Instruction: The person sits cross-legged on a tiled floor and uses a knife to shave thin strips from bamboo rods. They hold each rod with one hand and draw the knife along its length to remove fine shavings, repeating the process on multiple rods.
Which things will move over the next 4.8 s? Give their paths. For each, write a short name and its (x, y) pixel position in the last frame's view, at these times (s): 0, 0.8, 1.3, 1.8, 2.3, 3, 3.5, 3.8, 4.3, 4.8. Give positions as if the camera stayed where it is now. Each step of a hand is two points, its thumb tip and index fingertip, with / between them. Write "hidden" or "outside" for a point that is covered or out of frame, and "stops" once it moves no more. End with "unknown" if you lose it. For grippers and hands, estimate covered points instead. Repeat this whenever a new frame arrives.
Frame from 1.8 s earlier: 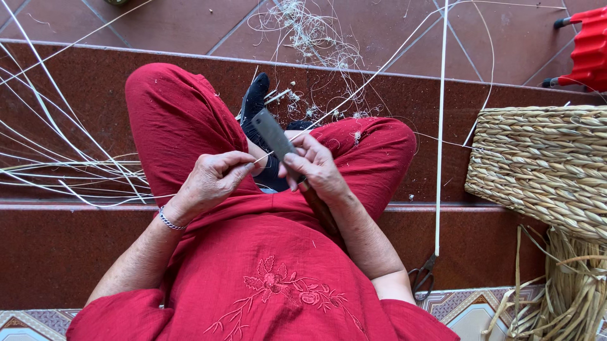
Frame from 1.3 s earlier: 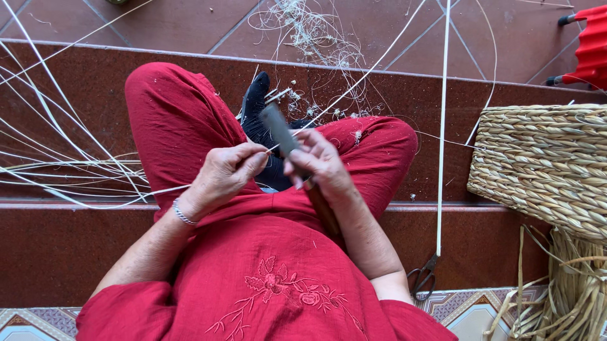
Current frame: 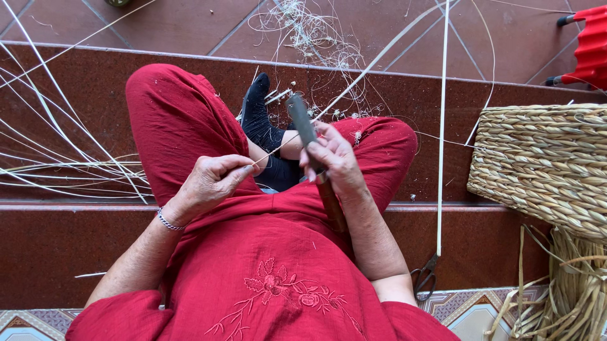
cleaver knife with wooden handle: (312, 149) (306, 153) (300, 159) (327, 137) (316, 146) (311, 137) (298, 151) (286, 161) (329, 132) (302, 155)
long thin bamboo strip: (357, 81) (353, 80) (357, 85) (367, 87) (363, 86) (357, 82) (363, 91) (366, 98) (374, 93) (374, 100)
left hand: (249, 169)/(256, 166) (262, 168)/(264, 162) (262, 173)/(264, 166) (255, 174)/(258, 169) (255, 174)/(257, 167) (257, 168)/(263, 159) (250, 166)/(260, 167) (255, 167)/(265, 168) (244, 172)/(253, 175) (265, 159)/(268, 146)
right hand: (312, 142)/(304, 126) (303, 149)/(297, 129) (299, 152)/(293, 143) (327, 130)/(324, 121) (316, 139)/(311, 130) (311, 134)/(307, 117) (300, 146)/(292, 126) (286, 156)/(279, 148) (330, 127)/(329, 122) (304, 150)/(295, 132)

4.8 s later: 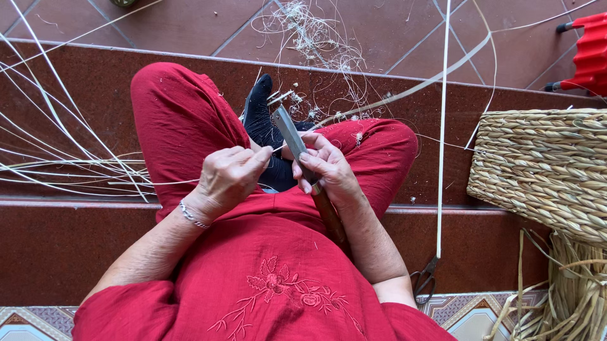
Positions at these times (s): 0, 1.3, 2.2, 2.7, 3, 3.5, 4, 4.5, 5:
cleaver knife with wooden handle: (303, 159) (282, 169) (329, 135) (338, 139) (282, 172) (299, 155) (320, 139) (306, 144) (284, 164)
long thin bamboo strip: (375, 105) (382, 79) (395, 79) (339, 42) (352, 50) (365, 58) (350, 43) (355, 57) (354, 56)
left hand: (266, 162)/(269, 149) (259, 163)/(257, 159) (237, 177)/(236, 172) (237, 163)/(237, 160) (260, 164)/(268, 157) (244, 177)/(255, 179) (231, 170)/(244, 167) (246, 170)/(254, 168) (256, 171)/(259, 173)
right hand: (305, 153)/(296, 136) (279, 163)/(273, 151) (330, 129)/(329, 124) (341, 129)/(331, 109) (280, 166)/(272, 151) (300, 146)/(298, 136) (321, 133)/(311, 113) (305, 139)/(299, 117) (284, 159)/(281, 148)

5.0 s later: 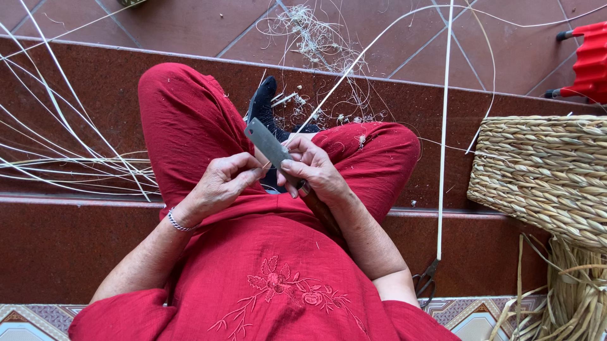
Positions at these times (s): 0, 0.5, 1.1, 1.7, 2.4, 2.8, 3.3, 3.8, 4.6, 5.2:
cleaver knife with wooden handle: (287, 166) (309, 147) (327, 129) (299, 138) (310, 145) (310, 145) (335, 134) (312, 151) (320, 149) (297, 164)
long thin bamboo strip: (358, 59) (369, 59) (391, 64) (393, 85) (391, 78) (389, 74) (392, 82) (378, 88) (369, 84) (369, 86)
left hand: (259, 172)/(262, 174) (242, 187)/(246, 192) (189, 210)/(194, 214) (165, 157)/(162, 133) (242, 164)/(247, 163) (239, 171)/(243, 169) (226, 176)/(231, 173) (268, 155)/(269, 154) (266, 152)/(267, 151) (266, 160)/(271, 157)
right hand: (287, 161)/(284, 150) (309, 142)/(307, 131) (328, 123)/(328, 113) (297, 131)/(299, 123) (311, 138)/(313, 127) (309, 137)/(310, 128) (334, 124)/(334, 120) (314, 144)/(309, 122) (318, 146)/(321, 124) (294, 156)/(290, 143)

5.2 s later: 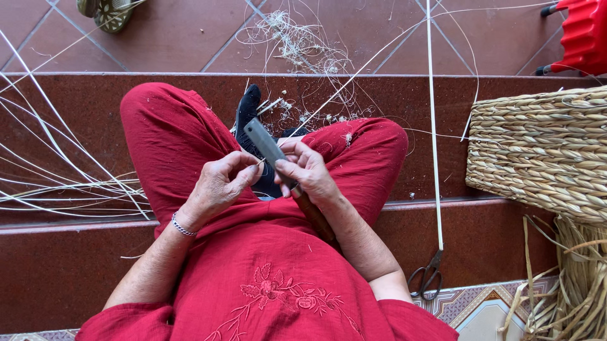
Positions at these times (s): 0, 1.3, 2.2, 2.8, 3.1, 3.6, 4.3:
cleaver knife with wooden handle: (284, 169) (311, 143) (303, 150) (326, 138) (312, 143) (287, 165) (306, 149)
long thin bamboo strip: (345, 84) (359, 94) (341, 103) (349, 106) (338, 110) (318, 118) (323, 119)
left hand: (253, 169)/(258, 165) (209, 191)/(214, 184) (224, 194)/(226, 188) (202, 203)/(205, 196) (220, 190)/(224, 177) (262, 172)/(265, 166) (236, 188)/(240, 179)
right hand: (279, 162)/(274, 149) (309, 136)/(311, 130) (303, 142)/(303, 136) (324, 129)/(325, 122) (312, 133)/(312, 127) (284, 158)/(282, 147) (306, 141)/(306, 134)

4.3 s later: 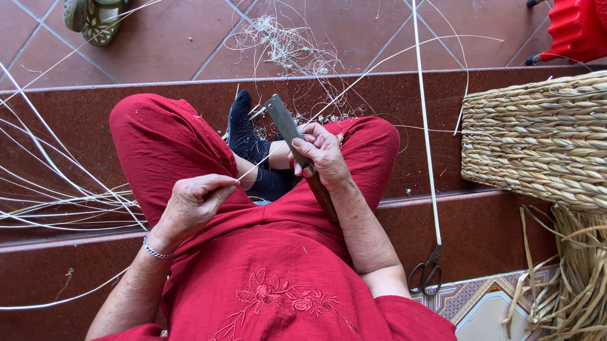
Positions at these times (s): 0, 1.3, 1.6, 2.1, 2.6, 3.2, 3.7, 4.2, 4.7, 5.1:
cleaver knife with wooden handle: (300, 149) (304, 145) (314, 138) (285, 158) (284, 158) (280, 161) (299, 148) (314, 133) (286, 155) (301, 145)
long thin bamboo strip: (314, 117) (280, 147) (277, 148) (264, 160) (263, 162) (259, 164) (265, 158) (262, 157) (265, 160) (268, 155)
left hand: (231, 191)/(235, 182) (241, 180)/(246, 174) (220, 190)/(225, 182) (242, 186)/(247, 173) (249, 179)/(254, 173) (250, 179)/(254, 171) (236, 183)/(241, 178) (207, 199)/(214, 195) (256, 173)/(261, 168) (230, 187)/(238, 183)
right hand: (299, 140)/(299, 134) (303, 137)/(303, 133) (314, 132)/(314, 126) (282, 153)/(282, 145) (282, 151)/(281, 143) (278, 154)/(278, 147) (298, 142)/(299, 136) (313, 127)/(314, 120) (285, 148)/(285, 141) (300, 138)/(303, 133)

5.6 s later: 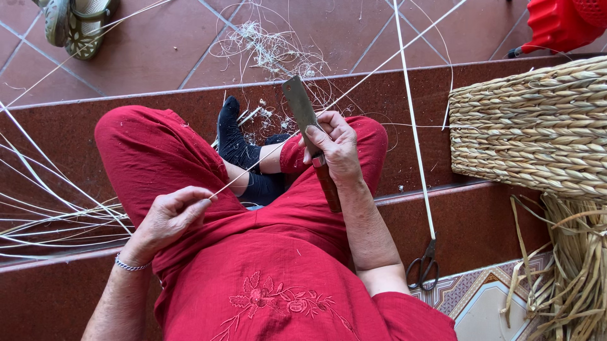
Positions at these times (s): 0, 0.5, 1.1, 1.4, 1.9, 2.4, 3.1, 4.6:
cleaver knife with wooden handle: (311, 133) (288, 152) (296, 143) (309, 136) (313, 132) (299, 145) (362, 112) (346, 129)
long thin bamboo strip: (258, 162) (253, 169) (240, 178) (234, 184) (222, 191) (249, 178) (218, 182) (211, 194)
left hand: (208, 203)/(215, 196) (244, 184)/(250, 178) (216, 204)/(224, 196) (211, 207)/(218, 198) (213, 211)/(220, 190) (247, 186)/(253, 179) (210, 194)/(220, 188) (202, 205)/(210, 197)
right hand: (312, 127)/(312, 121) (287, 147)/(288, 142) (297, 138)/(298, 132) (308, 131)/(308, 124) (313, 128)/(313, 124) (300, 141)/(302, 135) (368, 94)/(364, 86) (349, 119)/(338, 99)

